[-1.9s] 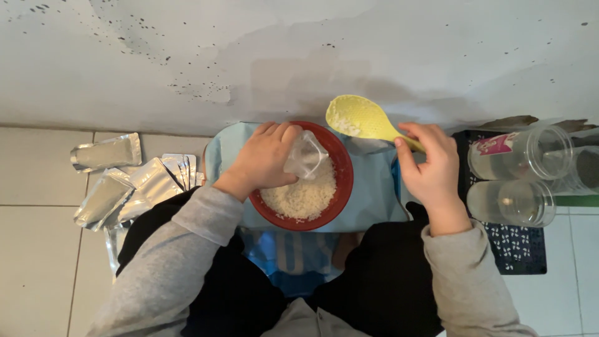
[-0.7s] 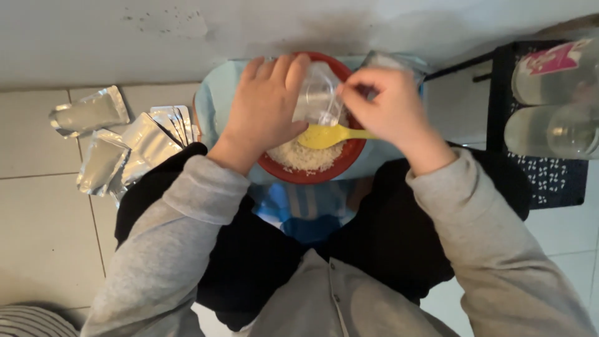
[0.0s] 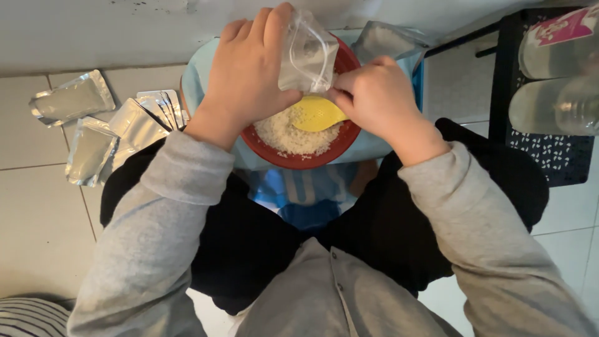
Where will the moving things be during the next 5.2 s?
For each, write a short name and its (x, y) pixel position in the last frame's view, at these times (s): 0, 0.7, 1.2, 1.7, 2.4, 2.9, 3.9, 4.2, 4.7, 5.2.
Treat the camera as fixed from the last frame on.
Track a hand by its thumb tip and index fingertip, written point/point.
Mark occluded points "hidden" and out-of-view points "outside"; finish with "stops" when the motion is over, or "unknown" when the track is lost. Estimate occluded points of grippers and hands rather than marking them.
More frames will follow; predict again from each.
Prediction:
yellow plastic rice spoon: (329, 112) (331, 108) (338, 81) (342, 94) (334, 104) (357, 93) (355, 97) (357, 98) (358, 90) (362, 88)
clear and silver zip pouch: (306, 58) (299, 52) (298, 67) (297, 67) (316, 60) (294, 63) (221, 70) (249, 89) (280, 92) (272, 92)
left hand: (294, 91)/(287, 15) (287, 92)/(285, 9) (290, 105)/(284, 22) (287, 103)/(284, 24) (309, 97)/(303, 17) (301, 106)/(278, 25) (241, 108)/(182, 5) (248, 130)/(231, 43) (272, 131)/(264, 59) (267, 133)/(254, 45)
right hand: (329, 90)/(342, 101) (351, 120)/(341, 108) (344, 84)/(341, 80) (354, 108)/(347, 93) (341, 105)/(340, 109) (365, 103)/(364, 102) (384, 110)/(382, 103) (383, 111)/(379, 96) (384, 103)/(377, 92) (391, 103)/(382, 93)

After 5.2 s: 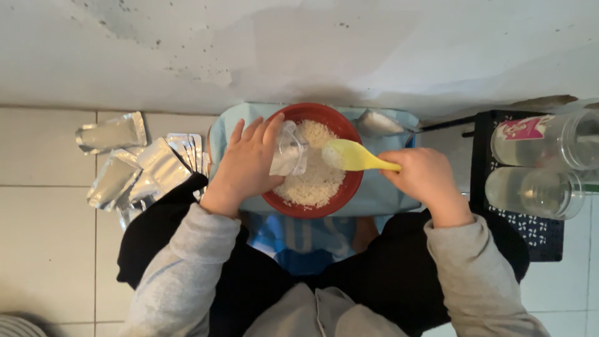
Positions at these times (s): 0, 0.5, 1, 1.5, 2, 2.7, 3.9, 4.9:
yellow plastic rice spoon: (360, 158) (359, 153) (359, 153) (371, 134) (351, 137) (347, 132) (340, 131) (340, 136)
clear and silver zip pouch: (287, 151) (297, 160) (300, 153) (312, 151) stops
left hand: (279, 183)/(279, 115) (295, 191)/(290, 129) (301, 180)/(283, 129) (320, 179)/(293, 128) (318, 180)/(291, 132) (316, 173)/(292, 131) (326, 169)/(290, 128) (328, 170)/(291, 128)
right hand: (384, 170)/(377, 161) (384, 166)/(375, 156) (391, 162)/(383, 148) (397, 149)/(403, 136) (388, 149)/(392, 136) (388, 146)/(390, 137) (380, 146)/(386, 136) (375, 152)/(385, 142)

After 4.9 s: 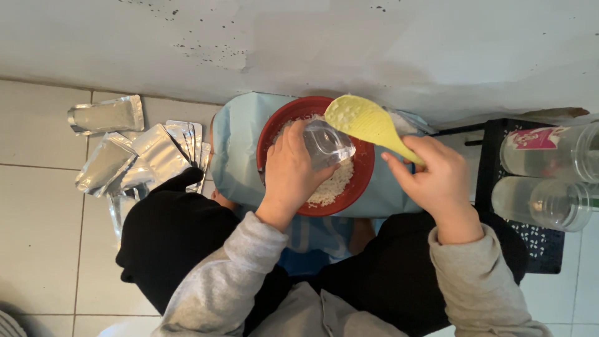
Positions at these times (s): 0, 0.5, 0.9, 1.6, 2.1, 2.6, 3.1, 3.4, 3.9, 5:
yellow plastic rice spoon: (373, 126) (371, 133) (376, 131) (378, 135) (385, 132) (370, 191) (408, 247) (408, 247) (408, 247) (352, 167)
clear and silver zip pouch: (325, 146) (324, 146) (324, 146) (325, 146) (323, 144) (310, 142) (328, 140) (351, 147) (329, 141) (308, 139)
left hand: (337, 169)/(303, 122) (336, 169)/(301, 122) (335, 169)/(301, 123) (335, 169)/(304, 123) (335, 164)/(303, 122) (341, 159)/(281, 117) (368, 171)/(298, 115) (337, 133)/(332, 100) (336, 128)/(337, 110) (316, 177)/(318, 111)
right hand: (388, 153)/(400, 143) (393, 155)/(399, 147) (397, 152)/(401, 149) (396, 156)/(407, 158) (394, 159)/(401, 140) (348, 162)/(361, 179) (329, 179)/(329, 172) (351, 170)/(342, 157) (355, 143)/(358, 147) (354, 174)/(353, 163)

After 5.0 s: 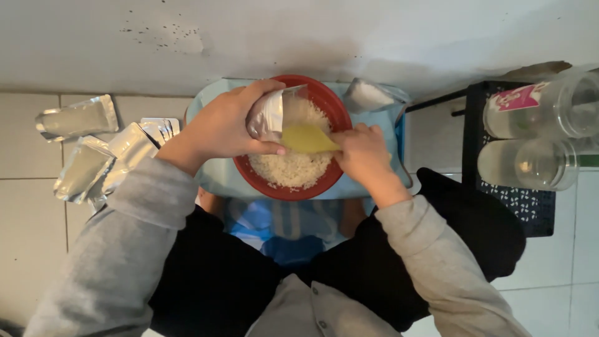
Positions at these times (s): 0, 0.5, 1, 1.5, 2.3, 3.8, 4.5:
yellow plastic rice spoon: (320, 140) (321, 108) (308, 127) (301, 139) (323, 124) (324, 116) (351, 57)
clear and silver zip pouch: (273, 116) (269, 124) (256, 131) (266, 135) (259, 127) (263, 132) (264, 115)
left hand: (286, 155)/(282, 86) (267, 156)/(269, 94) (252, 161)/(260, 98) (261, 166)/(271, 102) (268, 174)/(263, 94) (265, 177)/(265, 99) (278, 157)/(261, 83)
right hand: (335, 152)/(333, 142) (338, 132)/(338, 126) (326, 147)/(323, 142) (317, 155)/(315, 148) (346, 143)/(343, 136) (352, 141)/(347, 130) (369, 109)/(373, 96)

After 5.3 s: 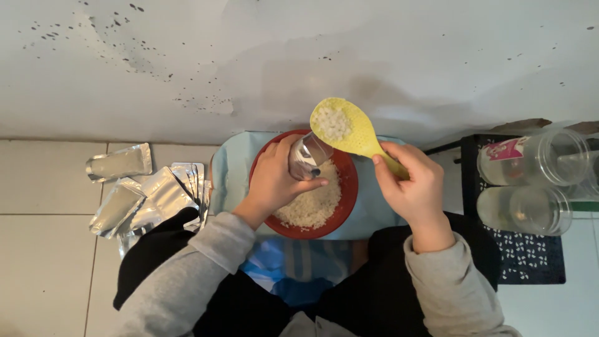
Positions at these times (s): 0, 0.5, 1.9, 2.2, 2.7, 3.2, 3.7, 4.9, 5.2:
yellow plastic rice spoon: (358, 135) (352, 151) (357, 141) (358, 147) (364, 147) (357, 150) (350, 150) (356, 153) (356, 152)
clear and silver zip pouch: (308, 156) (304, 173) (311, 165) (310, 165) (316, 166) (312, 167) (308, 171) stops
left hand: (327, 186)/(301, 138) (326, 197)/(296, 154) (328, 195)/(308, 143) (333, 195)/(307, 143) (338, 195)/(311, 146) (330, 195)/(306, 145) (326, 199)/(301, 149) stops
right hand: (375, 154)/(379, 146) (370, 170)/(373, 161) (366, 161)/(375, 147) (367, 169)/(379, 155) (373, 168)/(383, 155) (368, 169)/(378, 155) (363, 169)/(369, 158) (370, 168)/(375, 158) (370, 170)/(378, 159)

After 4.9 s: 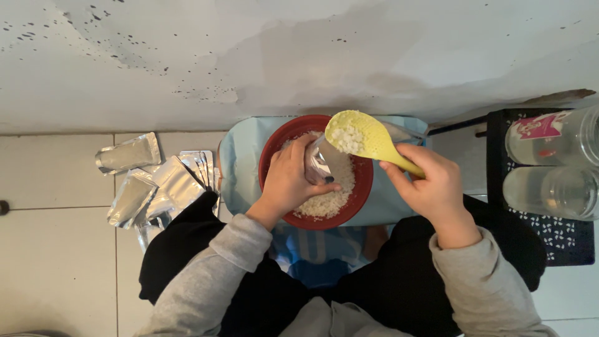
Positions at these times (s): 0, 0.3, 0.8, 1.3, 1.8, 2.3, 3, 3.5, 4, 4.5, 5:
right hand: (388, 158)/(394, 148) (388, 160)/(397, 149) (383, 160)/(391, 149) (379, 160)/(387, 149) (380, 160)/(390, 148) (381, 161)/(390, 151) (380, 160)/(388, 152) (379, 162)/(387, 155) (381, 160)/(391, 153) (378, 167)/(388, 158) (376, 164)/(385, 157)

